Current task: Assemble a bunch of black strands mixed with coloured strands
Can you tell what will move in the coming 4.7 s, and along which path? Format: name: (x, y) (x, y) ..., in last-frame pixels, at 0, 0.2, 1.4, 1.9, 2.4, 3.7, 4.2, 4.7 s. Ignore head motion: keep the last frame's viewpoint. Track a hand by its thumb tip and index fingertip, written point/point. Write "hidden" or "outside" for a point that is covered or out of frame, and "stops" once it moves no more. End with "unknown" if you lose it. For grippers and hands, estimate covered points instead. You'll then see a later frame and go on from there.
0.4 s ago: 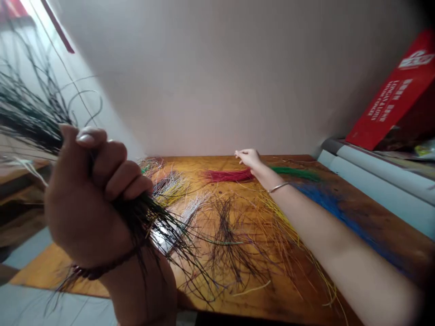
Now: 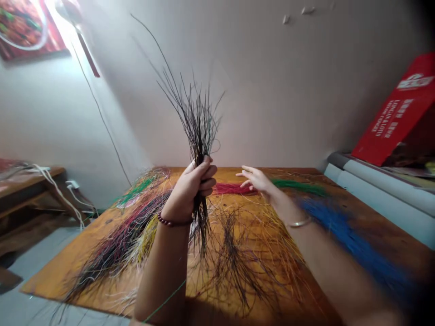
large bunch of mostly black strands: (200, 163) (227, 172) (216, 164) (156, 170) (198, 170) (234, 176) (217, 169) (227, 168)
single white strand: hidden hidden outside (253, 201) hidden hidden hidden hidden
left hand: (211, 157)/(210, 167) (241, 168)/(233, 178) (229, 163)/(225, 171) (156, 152)/(168, 163) (209, 160)/(207, 171) (252, 169)/(240, 183) (233, 160)/(228, 171) (236, 161)/(238, 172)
right hand: (244, 173)/(243, 168) (258, 174)/(245, 167) unknown

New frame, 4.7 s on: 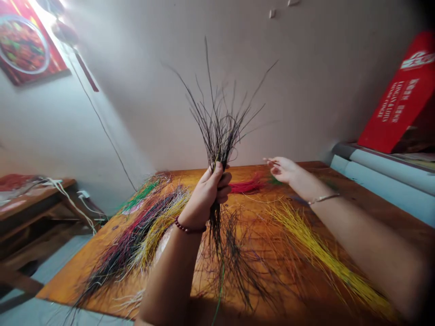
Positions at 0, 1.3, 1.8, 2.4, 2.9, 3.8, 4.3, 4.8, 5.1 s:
large bunch of mostly black strands: (217, 170) (233, 184) (221, 181) (152, 182) (203, 179) (229, 184) stops
single brown strand: hidden (257, 164) (282, 152) (229, 205) hidden hidden hidden hidden hidden
left hand: (224, 163)/(228, 173) (250, 170)/(238, 186) (237, 165)/(225, 182) (146, 161)/(167, 180) (225, 168)/(208, 181) (250, 175)/(235, 187) (253, 177)/(246, 189) (252, 176)/(243, 189) (250, 175)/(238, 189)
right hand: (270, 162)/(265, 157) (250, 170)/(245, 165) (287, 149)/(279, 148) (221, 201)/(221, 197) (250, 182)/(247, 174) (250, 171)/(244, 176) (257, 166)/(250, 174) (258, 169)/(256, 166) (258, 166)/(254, 169)

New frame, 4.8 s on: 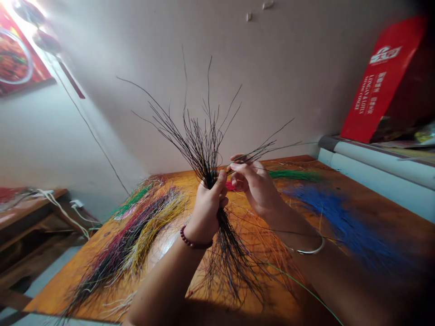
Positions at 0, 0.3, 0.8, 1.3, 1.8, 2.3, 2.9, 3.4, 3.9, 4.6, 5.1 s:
large bunch of mostly black strands: (211, 183) (209, 183) (212, 184) (214, 182) (206, 179) (179, 173) (129, 175) (204, 178) (184, 171) (181, 173) (212, 179)
small bunch of dark brown strands: (238, 163) (237, 163) (244, 165) (237, 170) (264, 150) (345, 124) (225, 242) (230, 250) stops
left hand: (228, 172)/(222, 185) (226, 171)/(218, 185) (229, 172)/(222, 187) (228, 172)/(230, 183) (219, 168)/(219, 178) (189, 159)/(192, 171) (130, 158)/(137, 170) (218, 174)/(221, 189) (195, 165)/(198, 176) (192, 169)/(192, 178) (225, 178)/(229, 190)
right hand: (232, 165)/(233, 162) (232, 162)/(231, 165) (246, 157)/(245, 163) (237, 161)/(228, 163) (265, 139)/(259, 155) (357, 111)/(317, 128) (213, 223)/(224, 231) (243, 158)/(231, 165) (300, 129)/(293, 135) (222, 194)/(214, 186) (228, 169)/(222, 173)

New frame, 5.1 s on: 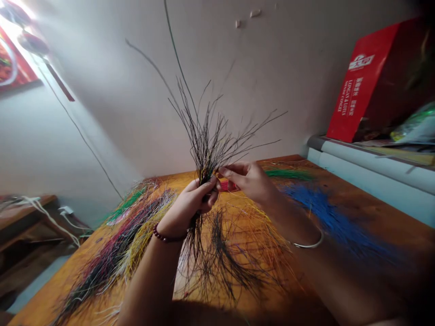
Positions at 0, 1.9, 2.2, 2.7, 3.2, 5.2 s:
large bunch of mostly black strands: (204, 179) (136, 177) (144, 175) (135, 181) (133, 183) hidden
left hand: (217, 178)/(221, 190) (145, 161)/(146, 168) (150, 161)/(156, 168) (136, 164)/(144, 172) (131, 169)/(137, 181) unknown
right hand: (219, 169)/(214, 174) outside outside outside outside (317, 236)/(317, 227)

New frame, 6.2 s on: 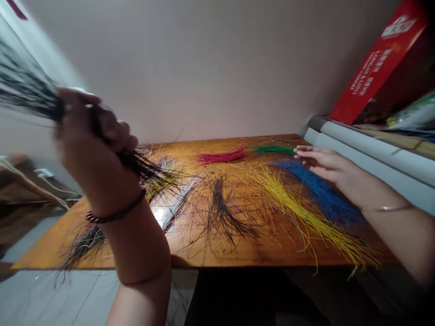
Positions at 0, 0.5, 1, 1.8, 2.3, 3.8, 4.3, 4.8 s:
large bunch of mostly black strands: (85, 120) (198, 129) (220, 139) (176, 124) (123, 122) hidden hidden (101, 124)
thin dark strand: hidden hidden hidden (295, 99) (255, 117) hidden hidden hidden
left hand: (82, 92)/(104, 105) (213, 124)/(212, 135) (234, 135)/(227, 152) (188, 108)/(188, 120) (119, 86)/(130, 103) unknown
right hand: (297, 154)/(297, 150) (228, 138)/(221, 130) (236, 124)/(232, 127) (308, 86)/(295, 96) (261, 109)/(252, 122) (291, 159)/(287, 166) (226, 198)/(226, 210) (235, 154)/(226, 147)

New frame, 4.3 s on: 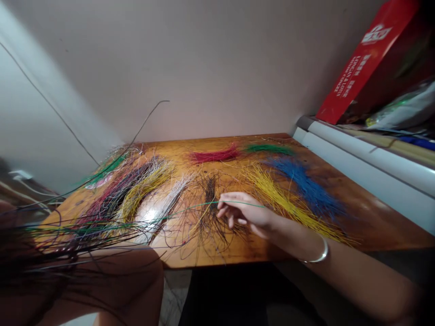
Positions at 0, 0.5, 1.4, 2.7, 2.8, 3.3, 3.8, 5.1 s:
large bunch of mostly black strands: hidden (79, 123) (208, 135) (111, 114) (108, 114) (197, 132) (209, 137) (210, 135)
long dark brown strand: hidden hidden (258, 110) (212, 185) (211, 195) hidden hidden hidden
right hand: (218, 198)/(218, 210) (226, 154)/(217, 147) (233, 117)/(225, 121) (212, 187)/(218, 189) (212, 200)/(219, 198) (249, 122)/(244, 127) (232, 118)/(225, 126) (236, 111)/(230, 121)

